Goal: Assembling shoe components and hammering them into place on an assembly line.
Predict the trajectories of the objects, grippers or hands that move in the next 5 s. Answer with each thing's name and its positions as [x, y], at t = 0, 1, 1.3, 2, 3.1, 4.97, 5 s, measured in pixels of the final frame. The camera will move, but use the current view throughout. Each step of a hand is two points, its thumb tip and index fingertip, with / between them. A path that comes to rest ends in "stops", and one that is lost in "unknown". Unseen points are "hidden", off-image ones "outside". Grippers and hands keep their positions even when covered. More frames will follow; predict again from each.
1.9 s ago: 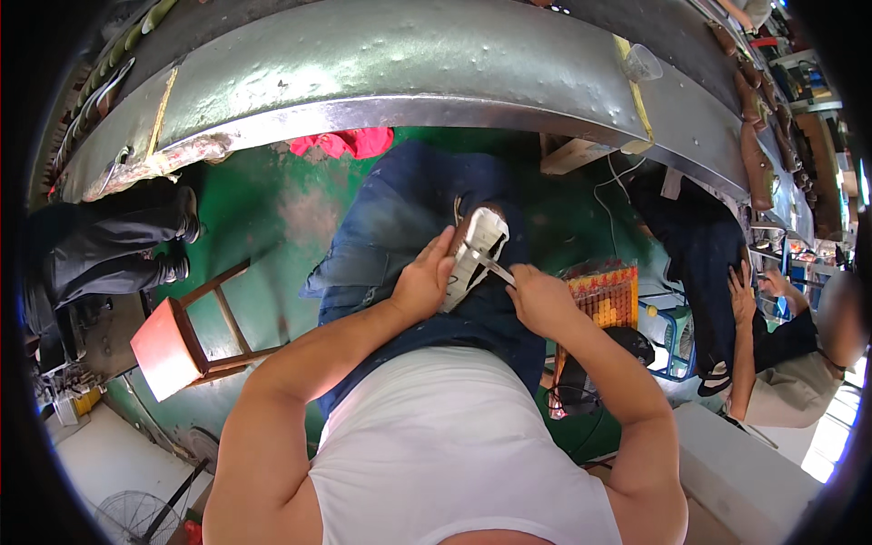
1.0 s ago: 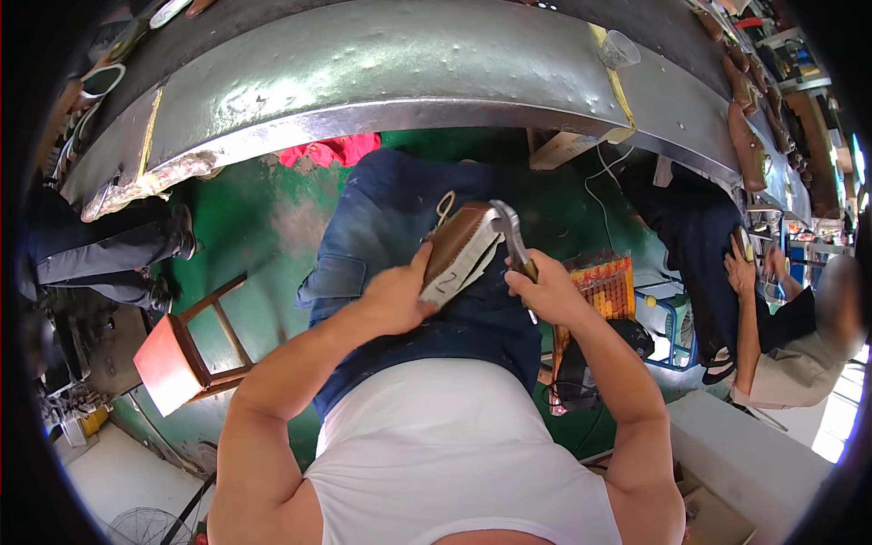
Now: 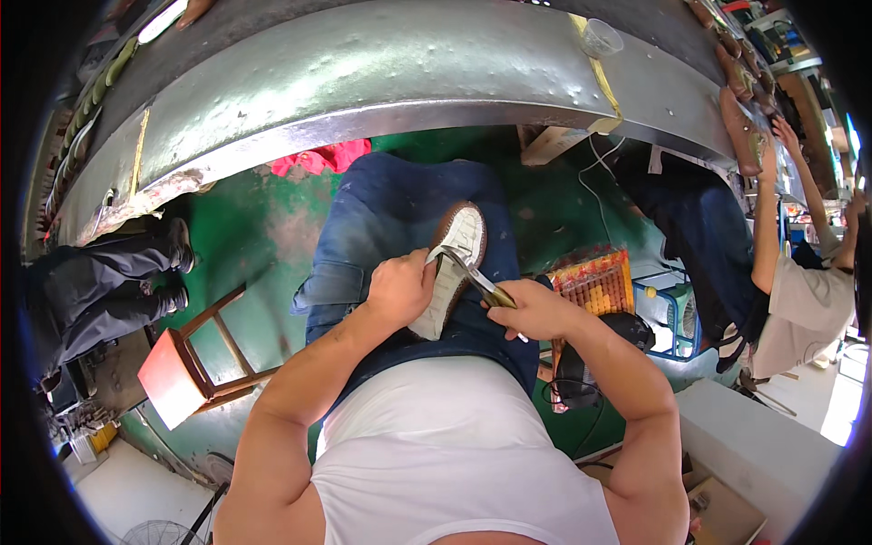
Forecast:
metal lasting pliers: [480, 281] [484, 275] [500, 222] [461, 296] [470, 279] [650, 85] [651, 86]
brown leather shoe: [448, 270] [445, 266] [441, 266] [441, 269] [450, 263] outside outside
left hand: [431, 263]/[427, 258] [448, 241]/[445, 229] [455, 245]/[441, 236] [459, 249]/[447, 238] [447, 308]/[412, 250] outside outside
right hand: [488, 311]/[497, 315] [494, 295]/[480, 300] [501, 246]/[508, 264] [476, 315]/[490, 302] [482, 295]/[488, 297] [652, 94]/[670, 95] [653, 96]/[672, 97]

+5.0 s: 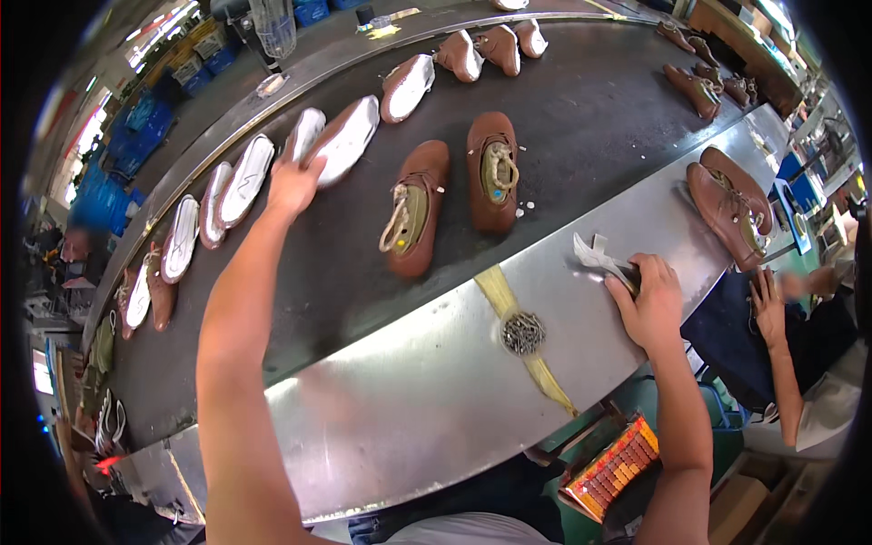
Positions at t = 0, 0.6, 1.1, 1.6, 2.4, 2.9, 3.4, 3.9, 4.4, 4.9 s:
metal lasting pliers: [606, 264] [590, 280] [502, 522] [449, 503] [481, 523] [473, 529] [469, 513] [486, 514] [494, 494] [485, 498]
brown leather shoe: [345, 140] [251, 436] [297, 493] outside outside [452, 543] [451, 542] [457, 543] outside [465, 527]
brown leather shoe: [301, 139] [197, 447] [213, 460] stops
left hand: [323, 157]/[301, 160] [260, 507]/[221, 482] [275, 468]/[262, 425] [426, 540]/[408, 504] [436, 522]/[430, 493] [436, 516]/[427, 488] [434, 513]/[424, 488] [447, 508]/[439, 485] [445, 522]/[438, 494] [394, 470]/[415, 470]
right hand: [613, 281]/[635, 263] [597, 302]/[620, 281] [507, 544]/[499, 531] [461, 535]/[458, 512] outside/[479, 538] outside/[469, 543] [480, 530]/[489, 522] [507, 532]/[519, 522] [483, 532]/[502, 504] [488, 530]/[485, 516]

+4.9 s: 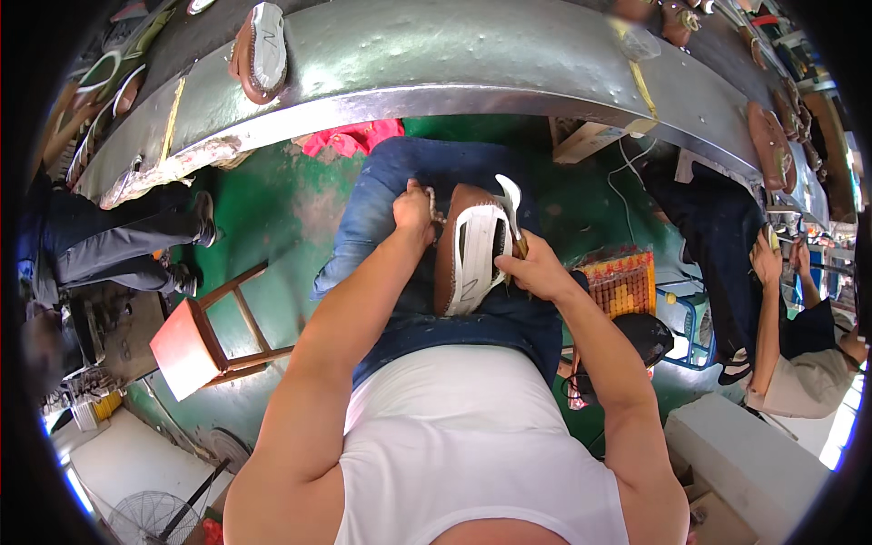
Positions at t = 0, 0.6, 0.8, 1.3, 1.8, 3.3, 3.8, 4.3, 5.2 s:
metal lasting pliers: [514, 218] [497, 277] [506, 283] [490, 282] [498, 258] [543, 248] [496, 279] [486, 270] [496, 228]
left hand: [415, 177]/[433, 190] [446, 271]/[466, 252] [456, 304]/[454, 236] [444, 252]/[452, 239] [448, 258]/[445, 232] [493, 207]/[470, 201] [450, 269]/[452, 264] [450, 252]/[444, 224] [461, 260]/[444, 220]
right hand: [496, 264]/[497, 249] [515, 297]/[523, 285] [531, 305]/[527, 278] [521, 299]/[521, 288] [520, 274]/[522, 254] [540, 283]/[541, 262] [517, 314]/[518, 306] [499, 295]/[499, 280] [499, 246]/[506, 255]

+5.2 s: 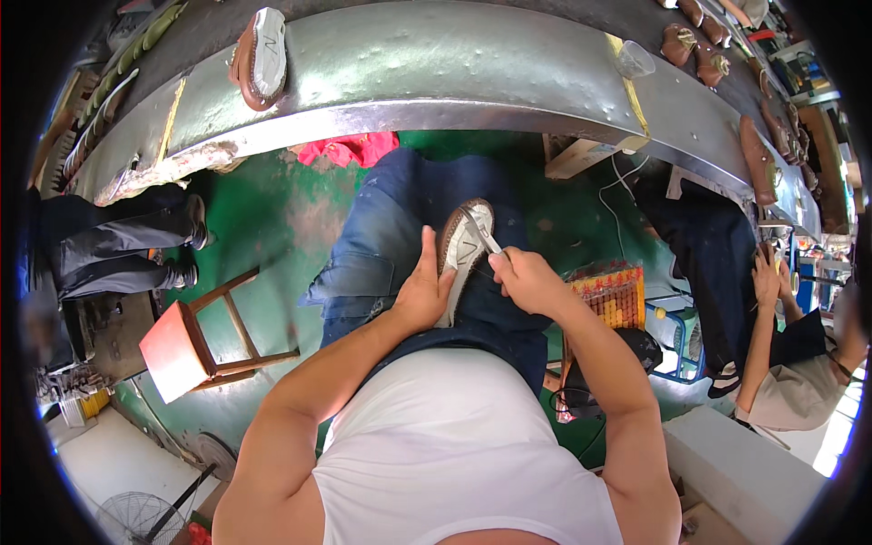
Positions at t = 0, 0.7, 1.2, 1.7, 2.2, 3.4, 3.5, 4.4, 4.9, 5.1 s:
metal lasting pliers: [488, 241] [560, 144] [555, 66] [556, 67] [513, 204] [475, 224] [482, 226] [470, 225] [473, 202] [464, 207]
brown leather shoe: [462, 259] [434, 223] outside outside stops
brown leather shoe: [260, 59] [260, 59] [260, 59] [243, 78] [428, 251] [439, 246] [441, 246] [440, 249] [437, 255] [435, 257]
left hand: [453, 272]/[436, 232] [428, 186]/[438, 180] outside [260, 31]/[250, 50] [437, 231]/[427, 183] [439, 193]/[444, 171] [444, 194]/[446, 173] [440, 197]/[451, 179] [443, 203]/[441, 183] [436, 224]/[431, 195]
right hand: [491, 259]/[498, 268] [568, 176]/[585, 155] [565, 91]/[584, 74] [567, 89]/[586, 72] [506, 237]/[506, 248] [474, 250]/[480, 250] [482, 248]/[489, 249] [475, 250]/[489, 252] [441, 250]/[473, 232] [451, 253]/[465, 230]

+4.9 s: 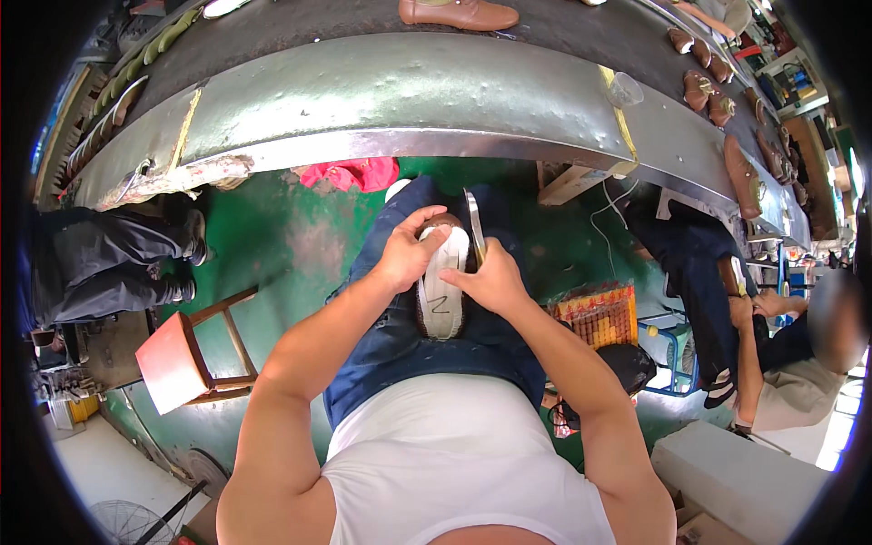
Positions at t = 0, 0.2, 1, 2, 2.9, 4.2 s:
metal lasting pliers: [476, 229] [467, 233] [501, 235] [467, 298] [471, 292] [522, 262]
brown leather shoe: [441, 278] [440, 280] [458, 288] [467, 284] [468, 269] [472, 255]
left hand: [447, 229]/[446, 210] [442, 249]/[437, 221] [468, 268]/[464, 236] [457, 322]/[452, 273] [431, 255]/[442, 256] [443, 300]/[437, 244]
right hand: [445, 273]/[474, 257] [455, 276]/[468, 255] [471, 289]/[494, 256] [486, 324]/[492, 315] [479, 311]/[490, 306] [526, 272]/[517, 287]

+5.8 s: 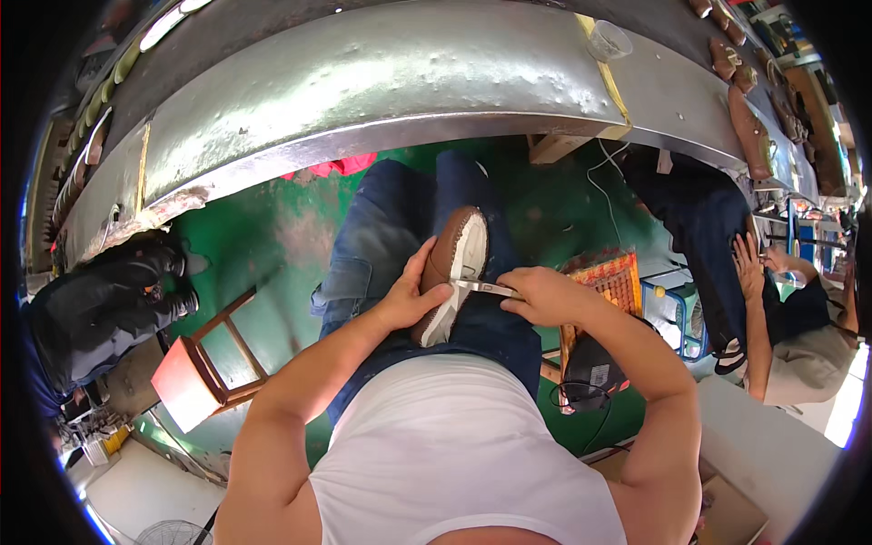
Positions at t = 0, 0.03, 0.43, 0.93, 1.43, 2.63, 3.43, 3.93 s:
metal lasting pliers: [485, 287] [485, 288] [499, 276] [474, 244] [583, 167] [666, 98] [660, 90] [673, 78]
brown leather shoe: [452, 275] [453, 276] [457, 273] [455, 268] [428, 266] outside stops
brown leather shoe: hidden hidden hidden hidden hidden outside outside [267, 101]
brown leather shoe: hidden hidden hidden hidden hidden outside outside [214, 80]
left hand: [448, 291]/[432, 238] [448, 291]/[431, 238] [450, 283]/[456, 241] [449, 280]/[418, 244] [406, 292]/[410, 245] outside outside [219, 166]/[206, 133]
right hand: [503, 303]/[503, 289] [504, 306]/[504, 291] [503, 297]/[507, 300] [482, 260]/[496, 269] [582, 202]/[585, 192] [665, 111]/[683, 108] [662, 104]/[678, 101] [669, 93]/[685, 94]

